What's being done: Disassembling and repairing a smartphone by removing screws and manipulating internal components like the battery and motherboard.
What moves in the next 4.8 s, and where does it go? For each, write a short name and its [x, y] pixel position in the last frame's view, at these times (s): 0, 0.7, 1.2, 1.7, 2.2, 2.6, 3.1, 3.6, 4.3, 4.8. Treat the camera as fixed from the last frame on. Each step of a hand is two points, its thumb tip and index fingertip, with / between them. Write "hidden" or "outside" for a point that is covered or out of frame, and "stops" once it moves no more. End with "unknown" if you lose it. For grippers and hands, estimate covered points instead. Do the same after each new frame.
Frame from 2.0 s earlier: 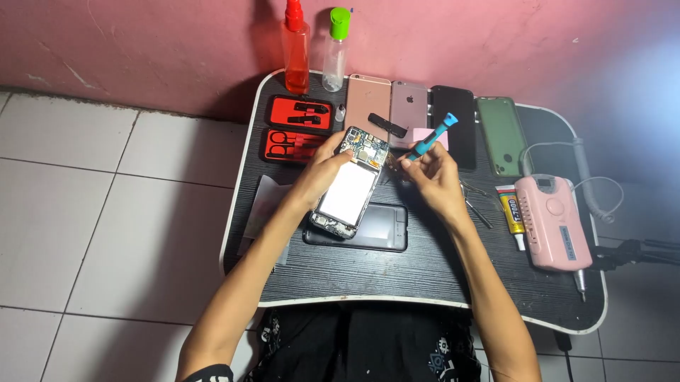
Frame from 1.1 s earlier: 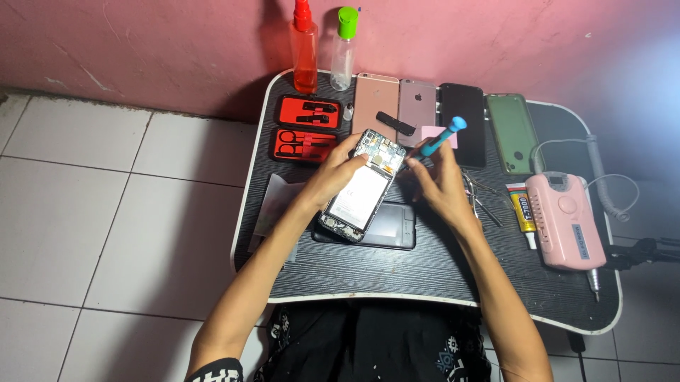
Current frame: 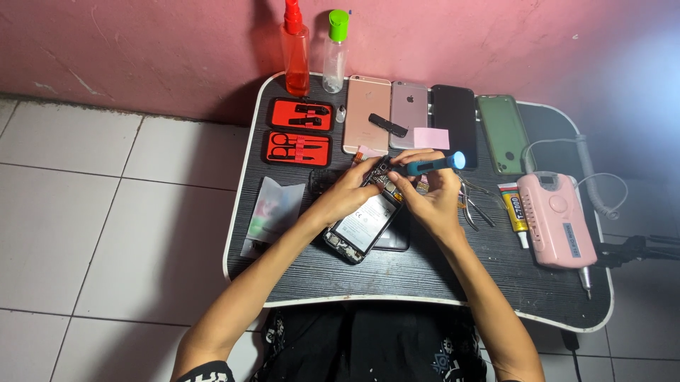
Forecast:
blue precision screwdriver: [427, 166] [422, 170] [414, 168] [412, 172] [413, 166] [413, 166] [413, 170] [415, 173] [415, 168] [416, 177]
left hand: [377, 190]/[387, 161] [379, 190]/[388, 165] [389, 188]/[395, 161] [387, 189]/[393, 161] [391, 190]/[396, 162] [388, 189]/[394, 162] stops
right hand: [388, 171]/[402, 158] [402, 176]/[408, 161] [408, 183]/[411, 148] [407, 183]/[405, 162] [412, 177]/[409, 152] [414, 176]/[409, 150] [415, 176]/[408, 159] [412, 180]/[414, 164] [418, 175]/[410, 154] [407, 184]/[416, 167]

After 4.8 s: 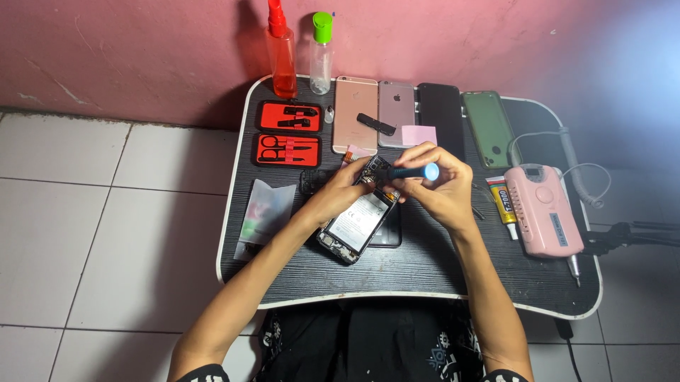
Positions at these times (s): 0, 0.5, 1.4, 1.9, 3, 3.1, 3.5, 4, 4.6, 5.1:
opened smartphone with exposed battery: [359, 212] [357, 211] [347, 181] [325, 160] [323, 161] [322, 160] [328, 167] [329, 168] [329, 169] [335, 174]
blue precision screwdriver: [405, 173] [402, 170] [453, 132] [450, 128] [374, 187] [373, 186] [372, 187] [371, 191] [379, 193] [379, 193]
left hand: [375, 185]/[383, 157] [375, 185]/[385, 156] [362, 141]/[351, 133] [326, 126]/[314, 123] [323, 124]/[321, 123] [322, 123]/[320, 123] [332, 133]/[332, 132] [333, 131]/[332, 133] [333, 132]/[333, 133] [324, 128]/[323, 135]
right hand: [397, 180]/[405, 164] [398, 177]/[392, 160] [459, 127]/[462, 123] [438, 130]/[437, 128] [371, 196]/[368, 180] [371, 195]/[368, 180] [370, 195]/[369, 182] [375, 193]/[373, 179] [392, 176]/[390, 169] [388, 173]/[388, 165]

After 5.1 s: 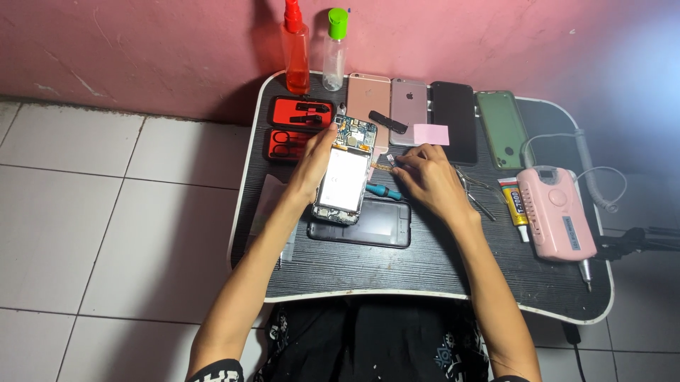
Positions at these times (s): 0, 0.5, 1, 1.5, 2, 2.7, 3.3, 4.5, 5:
opened smartphone with exposed battery: [344, 171] [344, 170] [339, 167] [350, 172] [353, 172] [354, 173] [353, 175] [360, 180] [367, 163]
small blue circuit board with thin black wire: [390, 159] [390, 159] [390, 159] [390, 159] [390, 159] [394, 160] [398, 146] [406, 129] [365, 186]
left hand: [335, 125]/[333, 132] [336, 123]/[334, 129] [325, 124]/[325, 123] [342, 127]/[340, 130] [345, 124]/[344, 129] [345, 129]/[345, 134] [346, 129]/[341, 134] [354, 139]/[359, 141] [355, 139]/[344, 127]
right hand: [398, 172]/[398, 163] [404, 167]/[401, 164] [311, 377]/[314, 379] [407, 317]/[426, 329] [399, 160]/[398, 154] [399, 169]/[398, 163] [396, 144]/[400, 139] [406, 120]/[408, 114] [363, 194]/[365, 182]

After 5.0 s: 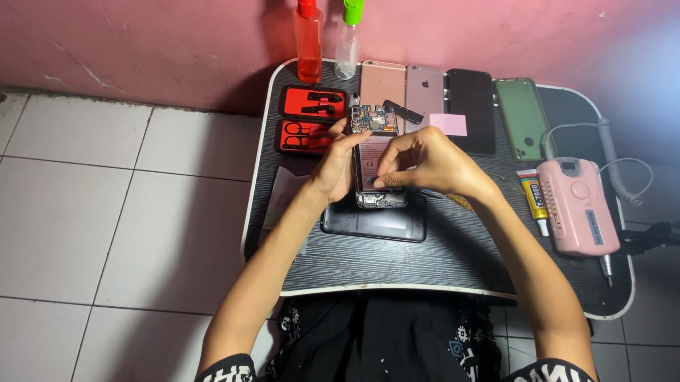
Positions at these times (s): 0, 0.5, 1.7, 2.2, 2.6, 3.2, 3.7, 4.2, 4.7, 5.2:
opened smartphone with exposed battery: [376, 156] [376, 142] stops
left hand: [365, 132]/[353, 120] [381, 165]/[359, 105] [382, 184]/[363, 111] [379, 180]/[359, 108] [383, 182]/[360, 107] [382, 185]/[357, 107] [386, 195]/[361, 105] [384, 196]/[360, 106] stops
right hand: [374, 190]/[376, 177] [384, 186]/[385, 181] [398, 185]/[400, 190] [396, 181]/[404, 188] [397, 186]/[398, 190] [399, 188]/[395, 193] [393, 175]/[392, 165] [389, 166]/[391, 166] [393, 185]/[390, 172] [400, 184]/[398, 176]

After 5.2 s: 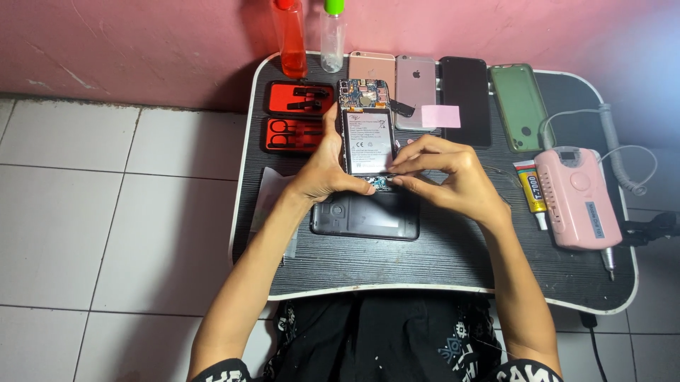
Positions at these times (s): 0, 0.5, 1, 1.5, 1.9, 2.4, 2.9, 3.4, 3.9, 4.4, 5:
opened smartphone with exposed battery: [368, 136] [366, 131] [367, 131] [366, 128] [364, 127] [362, 125] [361, 123] [363, 123] [366, 123] [362, 121] [355, 114]
small blue circuit board with thin black wire: [380, 183] [378, 181] [376, 183] [375, 183] [375, 181] [380, 177] [377, 178] [386, 206] stops
left hand: [374, 192]/[347, 99] [376, 195]/[345, 95] [372, 193]/[345, 94] [371, 192]/[343, 93] [370, 190]/[338, 92] [370, 182]/[336, 92] [373, 185]/[337, 92] [371, 180]/[336, 90] [376, 177]/[334, 90] [376, 160]/[334, 87] [374, 167]/[326, 88]
right hand: [393, 182]/[390, 174] [386, 187]/[388, 182] [381, 190]/[383, 181] [382, 187]/[384, 186] [381, 186]/[381, 186] [388, 182]/[392, 178] [383, 184]/[387, 178] [384, 185]/[398, 136] [384, 184]/[405, 134] [380, 183]/[398, 130] [412, 190]/[410, 176]

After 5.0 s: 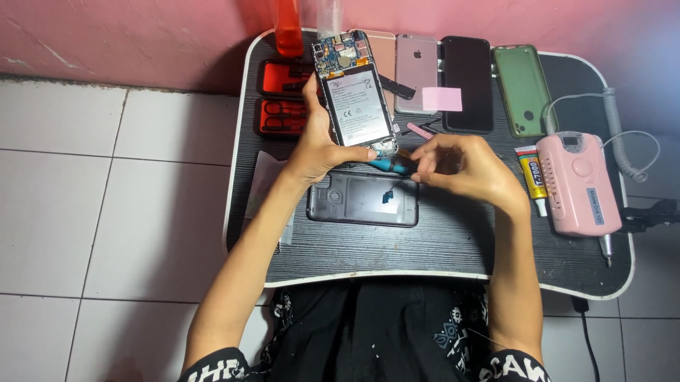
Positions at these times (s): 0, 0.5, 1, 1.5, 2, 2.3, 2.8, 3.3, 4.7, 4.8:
small blue circuit board with thin black wire: [388, 196] [389, 197] [416, 151] [392, 162] [382, 156] stops
right hand: [414, 177]/[411, 162] [394, 205]/[384, 194] [423, 150]/[417, 139] [399, 161]/[396, 156] [394, 162]/[387, 152] [391, 158]/[393, 148] [395, 160]/[393, 151] [396, 165]/[395, 157] stops

